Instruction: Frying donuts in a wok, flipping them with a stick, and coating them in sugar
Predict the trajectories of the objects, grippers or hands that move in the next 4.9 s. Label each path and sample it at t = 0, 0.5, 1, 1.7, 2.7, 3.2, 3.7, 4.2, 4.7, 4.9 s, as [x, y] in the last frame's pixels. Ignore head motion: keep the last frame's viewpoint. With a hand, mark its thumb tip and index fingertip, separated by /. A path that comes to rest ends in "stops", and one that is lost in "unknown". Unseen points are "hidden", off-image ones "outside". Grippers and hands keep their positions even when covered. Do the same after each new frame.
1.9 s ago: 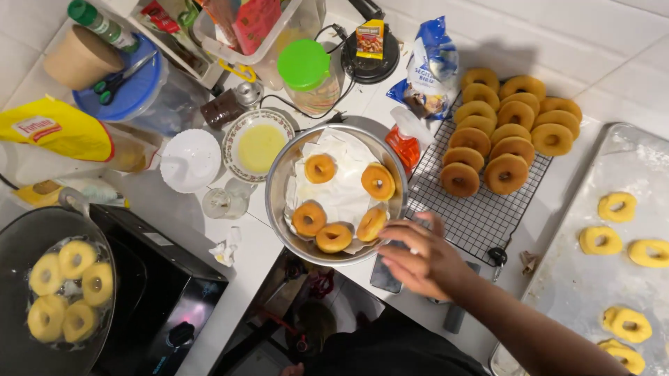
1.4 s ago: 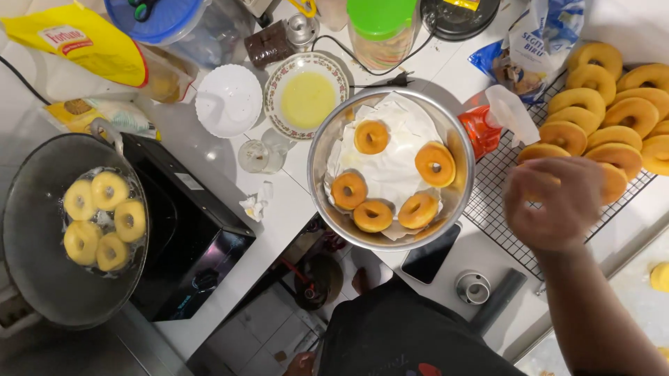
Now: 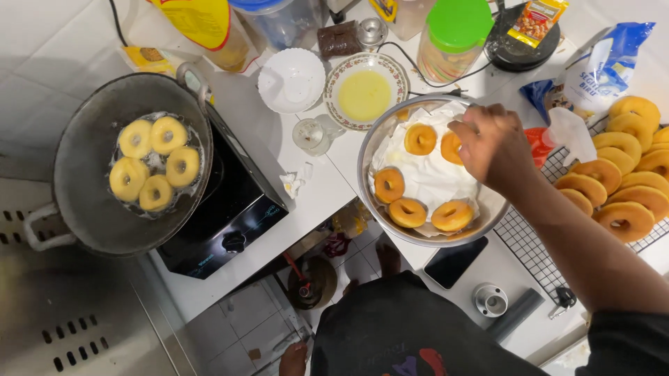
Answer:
golden fried donut: [389, 185] [389, 185] [389, 185] [382, 184] [404, 168] [397, 171] [397, 175] [384, 169] stops
right hand: [467, 138]/[451, 129] [411, 152]/[426, 139] [418, 134]/[442, 125] [377, 205]/[381, 195] [437, 170]/[424, 155] [404, 181]/[401, 158] [406, 189]/[402, 162] [383, 183]/[388, 170] [428, 213]/[425, 201] [395, 221]/[403, 220]

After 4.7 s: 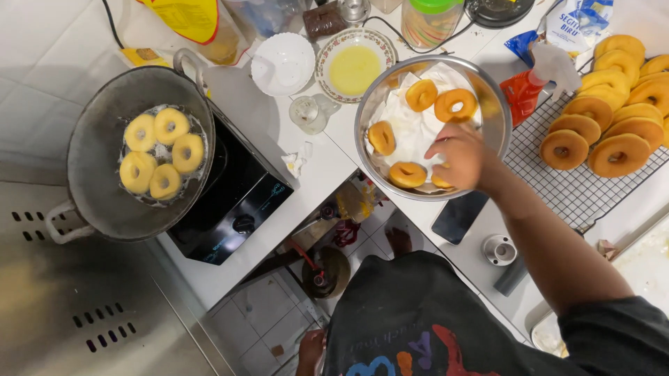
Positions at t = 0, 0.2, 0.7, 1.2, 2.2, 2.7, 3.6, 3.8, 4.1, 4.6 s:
large golden fried donut: [456, 107] [456, 107] [456, 107] [456, 107] [456, 107] [456, 107] [456, 107] [456, 107] [456, 107] [461, 129]
golden fried donut: [408, 174] [402, 173] [408, 159] [407, 154] [407, 175] stops
golden fried donut: [441, 179] [441, 179] [441, 179] [442, 177] [443, 174] [438, 162] [433, 171] [443, 176] stops
left hand: [320, 328]/[324, 331] [320, 328]/[324, 330] [327, 340]/[334, 346] [327, 330]/[331, 330] [329, 334]/[334, 340] [330, 334]/[331, 344] [329, 336]/[338, 339] [333, 337]/[342, 339] stops
right hand: [429, 169]/[425, 159] [398, 180]/[406, 181] [414, 160]/[422, 155] [413, 172]/[413, 158] [448, 174]/[426, 148] [450, 163]/[427, 129] [434, 178]/[419, 146] [442, 176]/[427, 157] [481, 114]/[474, 103] [483, 137]/[477, 125]

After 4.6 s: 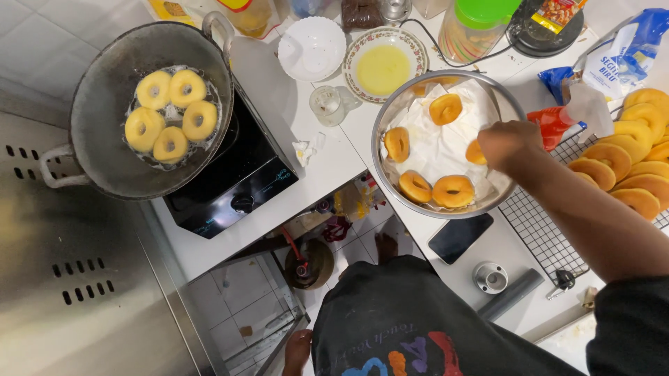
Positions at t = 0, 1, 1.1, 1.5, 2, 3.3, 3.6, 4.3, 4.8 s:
small golden fried donut: [445, 109] [443, 110] [444, 107] [437, 107] [457, 121] [458, 115] stops
left hand: [309, 331]/[315, 332] [307, 331]/[313, 338] [308, 331]/[314, 334] [312, 339]/[316, 345] [309, 334]/[317, 336] [321, 294]/[304, 303] [352, 309]/[335, 307] [358, 352]/[356, 345] [372, 368]/[372, 357]
right hand: [499, 164]/[496, 151] [446, 135]/[447, 115] [430, 135]/[447, 110] [447, 100]/[452, 111] [470, 128]/[471, 108] [422, 346]/[420, 327] outside outside outside

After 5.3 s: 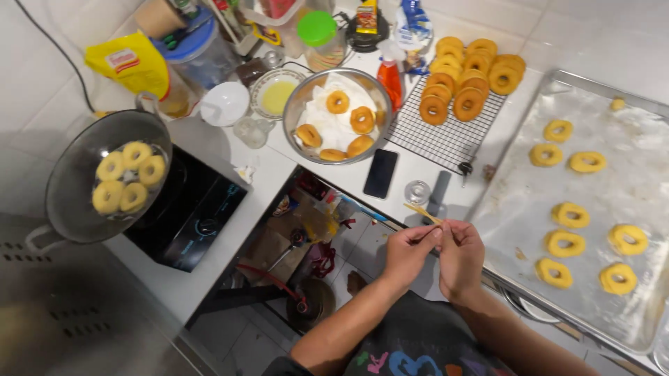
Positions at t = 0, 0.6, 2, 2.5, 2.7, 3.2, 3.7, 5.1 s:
small pale donut: [133, 197] [133, 197] [133, 197] [139, 197] [146, 198] [137, 199] [122, 203] [122, 201]
pale yellow donut: [151, 170] [151, 170] [151, 170] [151, 170] [151, 170] [151, 170] [151, 170] [165, 170]
thin wooden stick: [423, 213] [263, 212] hidden [148, 182] [151, 183] [146, 182] [146, 190] [163, 151]
thin wooden stick: [420, 212] [258, 213] [196, 284] [201, 298] [199, 306] [192, 312] [196, 301] [206, 280]
left hand: [438, 237]/[433, 231] [261, 215]/[264, 217] [195, 284]/[197, 282] [200, 302]/[203, 300] [196, 312]/[200, 309] [189, 321]/[193, 316] [191, 310]/[195, 306] [198, 295]/[201, 290]
right hand: [444, 224]/[442, 225] [273, 208]/[276, 210] [130, 169]/[135, 174] [131, 178]/[140, 181] [135, 182]/[141, 182] [131, 178]/[136, 179] [118, 180]/[134, 176] [151, 154]/[154, 155]

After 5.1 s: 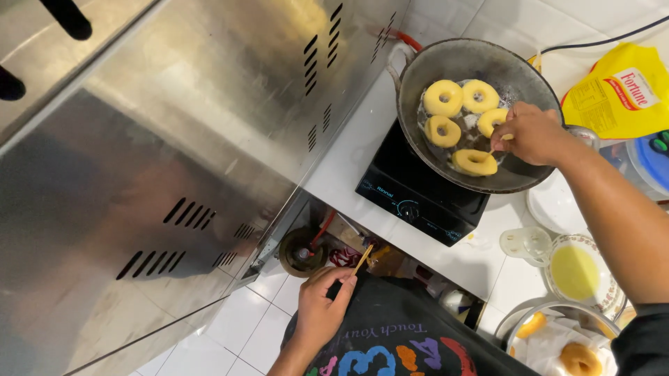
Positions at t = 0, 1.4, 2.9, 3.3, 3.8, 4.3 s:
pale yellow donut: [475, 162] [492, 152] [475, 150] stops
plump yellow donut: [443, 98] [443, 98] [443, 98] [443, 98] [440, 101] [430, 92]
thin wooden stick: [494, 149] [506, 138] [508, 117] [461, 91] [449, 96] [442, 91]
thin wooden stick: [363, 260] [364, 261] [384, 242] [373, 233] [359, 235] [356, 242]
left hand: [354, 276]/[357, 274] [355, 277]/[359, 276] [373, 255]/[376, 257] [364, 246]/[367, 247] [351, 250]/[355, 250] [348, 256]/[351, 252]
right hand: [496, 146]/[494, 148] [509, 129]/[505, 131] [530, 108]/[532, 111] [489, 86]/[486, 95] [472, 90]/[473, 97] [455, 89]/[456, 94]

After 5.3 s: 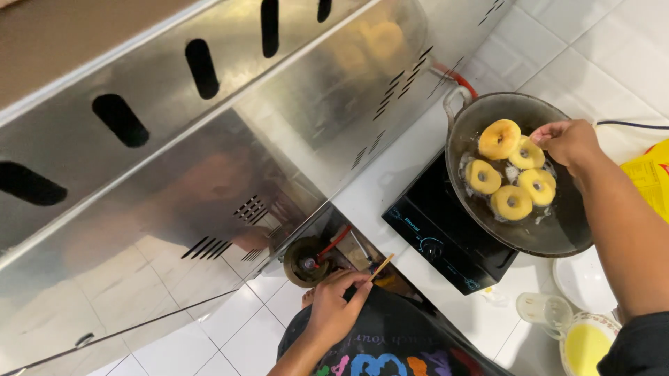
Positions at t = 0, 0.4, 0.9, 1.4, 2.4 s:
plump yellow donut: [499, 139] [497, 145] [487, 148] stops
thin wooden stick: [526, 139] [515, 135] [503, 130] [515, 129] [552, 141]
thin wooden stick: [380, 267] [385, 266] [384, 267] [384, 271] [408, 259]
left hand: [370, 285]/[373, 277] [375, 281]/[377, 277] [375, 281]/[377, 280] [375, 285]/[377, 282] [398, 272]/[399, 273]
right hand: [535, 141]/[534, 140] [533, 139]/[528, 141] [520, 121]/[519, 131] [551, 129]/[538, 133] [588, 143]/[572, 149]

